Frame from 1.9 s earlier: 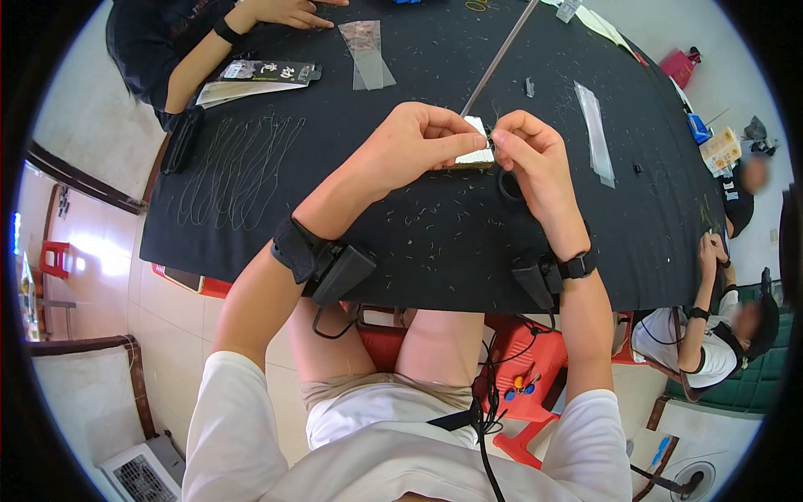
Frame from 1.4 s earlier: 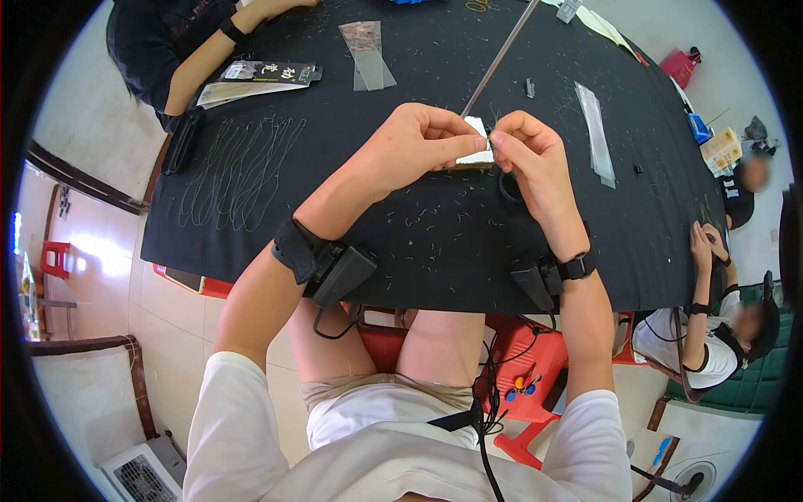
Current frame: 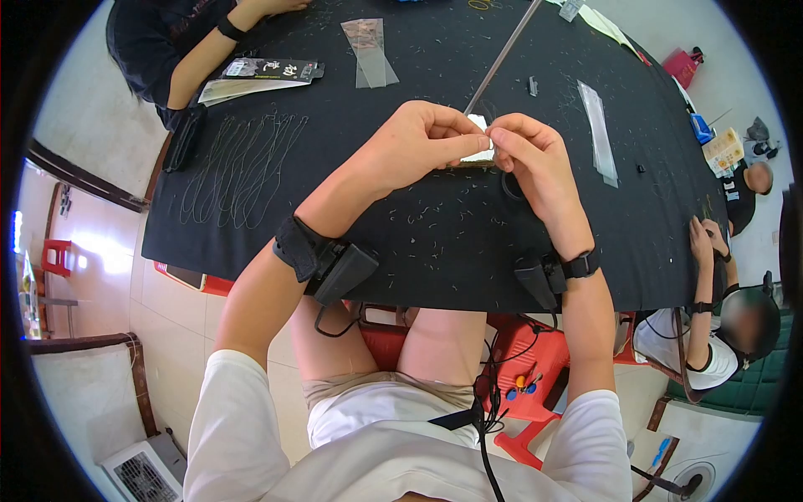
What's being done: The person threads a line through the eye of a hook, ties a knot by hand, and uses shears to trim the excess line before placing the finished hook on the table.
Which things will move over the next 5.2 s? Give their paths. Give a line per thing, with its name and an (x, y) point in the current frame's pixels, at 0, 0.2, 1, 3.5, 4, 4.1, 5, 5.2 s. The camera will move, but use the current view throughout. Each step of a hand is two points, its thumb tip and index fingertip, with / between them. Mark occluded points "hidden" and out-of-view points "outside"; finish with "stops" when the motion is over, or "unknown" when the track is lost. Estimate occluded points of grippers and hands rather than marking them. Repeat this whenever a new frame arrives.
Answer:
left hand: (488, 141)/(483, 146) (489, 140)/(485, 146) (485, 140)/(481, 142) (476, 127)/(473, 134) (480, 130)/(472, 135) stops

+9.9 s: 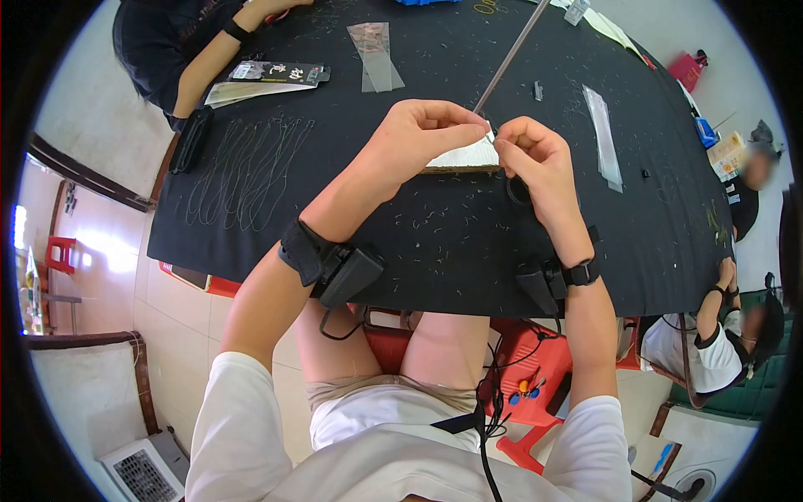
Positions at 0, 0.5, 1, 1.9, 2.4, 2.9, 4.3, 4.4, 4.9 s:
small fishing hook: (493, 139) (492, 141) (493, 143) (488, 147) (482, 137) (488, 139) (501, 232) (482, 244) (492, 238)
thin green fishing line: (489, 132) (489, 135) (489, 137) (486, 140) (480, 128) (484, 134) (489, 210) (461, 225) (452, 221)
left hand: (483, 130)/(485, 130) (485, 134)/(483, 135) (484, 137)/(485, 136) (482, 141)/(478, 138) (476, 131)/(472, 131) (482, 134)/(480, 135) (457, 105)/(521, 168) (456, 107)/(537, 153) (464, 117)/(496, 181)
right hand: (500, 144)/(497, 141) (497, 146)/(494, 144) (497, 148)/(496, 146) (492, 151)/(494, 149) (492, 145)/(490, 138) (495, 144)/(491, 139) (500, 239)/(502, 238) (487, 248)/(489, 247) (496, 246)/(498, 244)

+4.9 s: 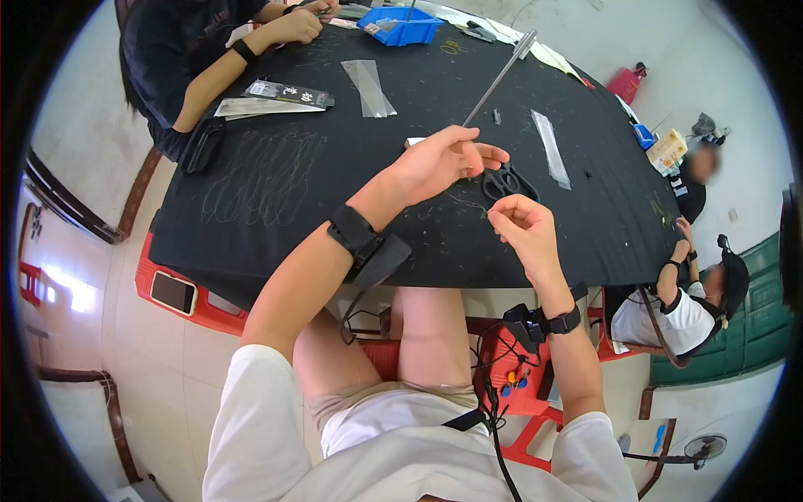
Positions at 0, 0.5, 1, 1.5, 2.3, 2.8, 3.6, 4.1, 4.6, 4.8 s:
small fishing hook: (488, 211) (455, 236) (458, 230) (506, 202) (502, 174) (501, 172) (490, 152) stops
thin green fishing line: (462, 198) (446, 210) (450, 196) (484, 176) (497, 172) (498, 170) (486, 151) stops
left hand: (470, 126)/(493, 165) (455, 99)/(504, 110) (442, 92)/(455, 79) (440, 89)/(483, 98) (487, 175)/(492, 168) (490, 173)/(492, 168) (477, 144)/(481, 148) (479, 142)/(484, 148) stops
right hand: (492, 216)/(493, 215) (459, 241)/(460, 240) (463, 236)/(465, 234) (510, 204)/(508, 205) (509, 169)/(520, 178) (506, 170)/(518, 178) (500, 161)/(502, 148) stops

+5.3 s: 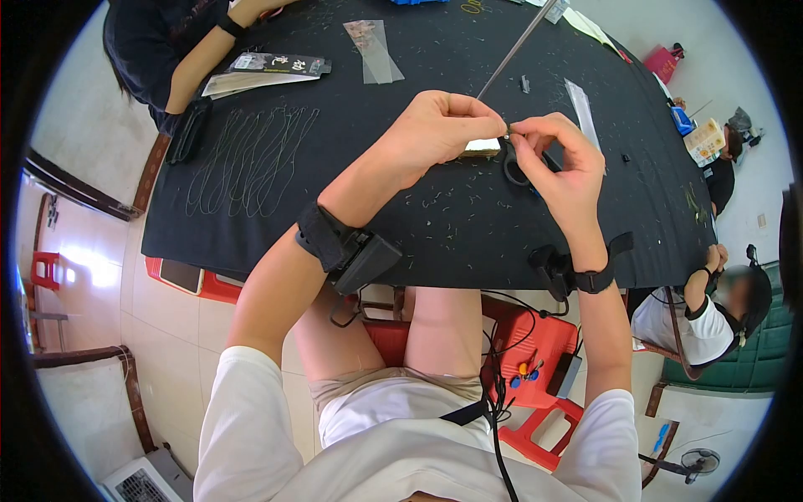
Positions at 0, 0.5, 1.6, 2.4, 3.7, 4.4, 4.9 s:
black pliers with blue handle tips: (548, 162) (548, 162) (548, 162) (548, 162) (548, 162) (547, 156) (579, 150)
right hand: (519, 142)/(518, 130) (514, 136)/(515, 130) (519, 142)/(520, 134) (526, 146)/(525, 135) (546, 152)/(552, 151) (543, 191)/(549, 177) (598, 160)/(586, 165)

